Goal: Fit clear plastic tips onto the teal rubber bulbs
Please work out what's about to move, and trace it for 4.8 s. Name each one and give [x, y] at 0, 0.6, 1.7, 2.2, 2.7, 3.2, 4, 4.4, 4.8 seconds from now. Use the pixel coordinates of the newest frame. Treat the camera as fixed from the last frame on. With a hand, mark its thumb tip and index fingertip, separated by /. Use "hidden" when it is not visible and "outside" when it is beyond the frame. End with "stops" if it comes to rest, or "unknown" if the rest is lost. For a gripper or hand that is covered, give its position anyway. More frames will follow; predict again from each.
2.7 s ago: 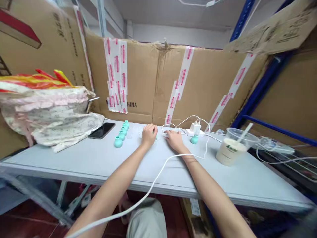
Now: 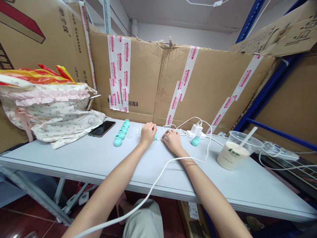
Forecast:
clear plastic dropper tip: [164, 137] [169, 129] [168, 127] [167, 127] [168, 129] [168, 128] [177, 134] [167, 138] [180, 130]
left hand: [155, 125]/[156, 132] [160, 138]/[162, 140] [167, 128]/[165, 129] [165, 129]/[165, 127] [164, 129]/[168, 128] [166, 130]/[168, 126] [159, 126]/[158, 127] [160, 127]/[159, 127] [167, 134]/[169, 130]
right hand: [162, 139]/[163, 139] [171, 128]/[171, 129] [171, 125]/[170, 127] [170, 129]/[168, 125] [170, 130]/[166, 128] [171, 128]/[168, 128] [176, 134]/[179, 132] [165, 141]/[165, 141] [181, 125]/[180, 126]

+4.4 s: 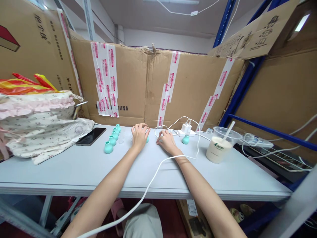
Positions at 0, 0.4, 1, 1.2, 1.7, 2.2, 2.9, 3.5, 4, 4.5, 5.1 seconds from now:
clear plastic dropper tip: [158, 139] [169, 130] [164, 127] [160, 130] [156, 131] [157, 130] [158, 131] [158, 133] [159, 132] [156, 131] [161, 131]
left hand: [150, 130]/[150, 130] [157, 136]/[159, 131] [162, 135]/[163, 133] [159, 133]/[157, 130] [158, 133]/[157, 130] [159, 130]/[158, 128] [155, 129]/[157, 128] [156, 130]/[158, 132] [157, 131]/[158, 131] [155, 129]/[155, 127] [160, 135]/[159, 133]
right hand: [157, 143]/[157, 143] [171, 126]/[170, 127] [170, 125]/[168, 125] [164, 127]/[162, 126] [160, 131]/[158, 129] [159, 130]/[158, 130] [160, 131]/[158, 129] [159, 131]/[157, 130] [160, 131]/[157, 130] [159, 133]/[159, 125] [163, 131]/[163, 128]

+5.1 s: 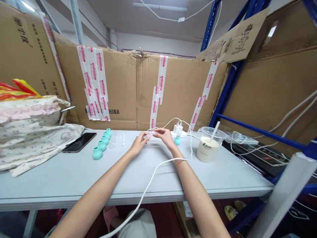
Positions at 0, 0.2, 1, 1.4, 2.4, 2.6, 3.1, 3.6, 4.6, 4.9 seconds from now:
right hand: [153, 133]/[153, 130] [151, 135]/[152, 132] [151, 139]/[153, 140] [152, 139]/[154, 140] [153, 136]/[155, 136] [154, 138]/[156, 138] [152, 133]/[151, 132] [151, 136]/[153, 143] [153, 131]/[155, 138] [154, 131]/[158, 138]

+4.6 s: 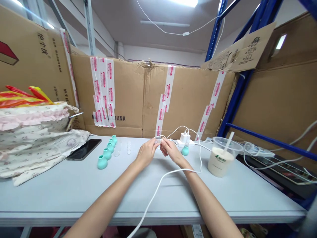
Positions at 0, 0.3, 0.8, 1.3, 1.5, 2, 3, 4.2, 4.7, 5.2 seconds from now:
clear plastic dropper tip: [158, 141] [159, 143] [160, 149] [163, 155] [163, 158] [160, 146] [161, 152] [164, 152] [161, 149] [160, 148]
left hand: [158, 143]/[157, 146] [158, 144]/[159, 145] [160, 150]/[159, 152] [162, 157]/[160, 158] [163, 160]/[160, 162] [160, 147]/[161, 147] [160, 153]/[159, 155] [158, 155]/[160, 159] [159, 152]/[160, 155] [160, 151]/[161, 154]
right hand: [162, 140]/[163, 148] [163, 141]/[167, 149] [161, 148]/[167, 157] [162, 156]/[168, 161] [163, 160]/[167, 164] [161, 142]/[165, 151] [160, 149]/[167, 156] [163, 154]/[174, 156] [161, 148]/[166, 156] [161, 146]/[164, 155]

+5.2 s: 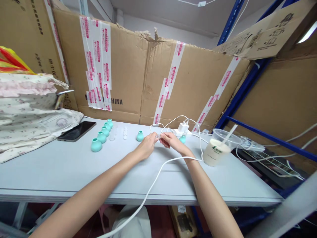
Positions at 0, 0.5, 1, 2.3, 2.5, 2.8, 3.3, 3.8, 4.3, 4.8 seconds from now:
teal rubber bulb: [140, 136] [140, 136] [140, 136] [140, 136] [140, 136] [141, 135] [154, 142] [155, 146] [157, 143] [161, 137]
clear plastic dropper tip: [158, 136] [160, 139] [157, 145] [164, 140] [164, 139] [169, 133] [161, 141] [161, 147] [165, 142] [159, 127]
left hand: [158, 139]/[159, 142] [160, 137]/[157, 143] [155, 145]/[154, 149] [162, 144]/[162, 143] [161, 143]/[160, 130] [146, 137]/[143, 131] [159, 144]/[157, 144] [159, 150]/[155, 146] [162, 147]/[159, 140] unknown
right hand: [159, 134]/[162, 143] [160, 138]/[157, 138] [162, 146]/[162, 151] [162, 140]/[158, 134] [163, 139]/[161, 131] [169, 132]/[165, 132] [161, 140]/[158, 138] [159, 145]/[157, 148] [160, 142]/[158, 141] [155, 141]/[157, 132]

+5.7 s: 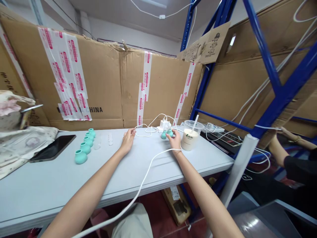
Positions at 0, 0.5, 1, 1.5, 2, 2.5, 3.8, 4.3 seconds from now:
clear plastic dropper tip: [110, 139] [110, 139] [110, 139] [110, 139] [110, 138] [109, 126] [127, 131] [131, 132]
left hand: [134, 131]/[136, 130] [134, 132]/[137, 133] [134, 133]/[137, 134] [120, 119]/[123, 121] [101, 125]/[103, 126] [110, 125]/[109, 123] [128, 131]/[127, 130] [133, 132]/[133, 130]

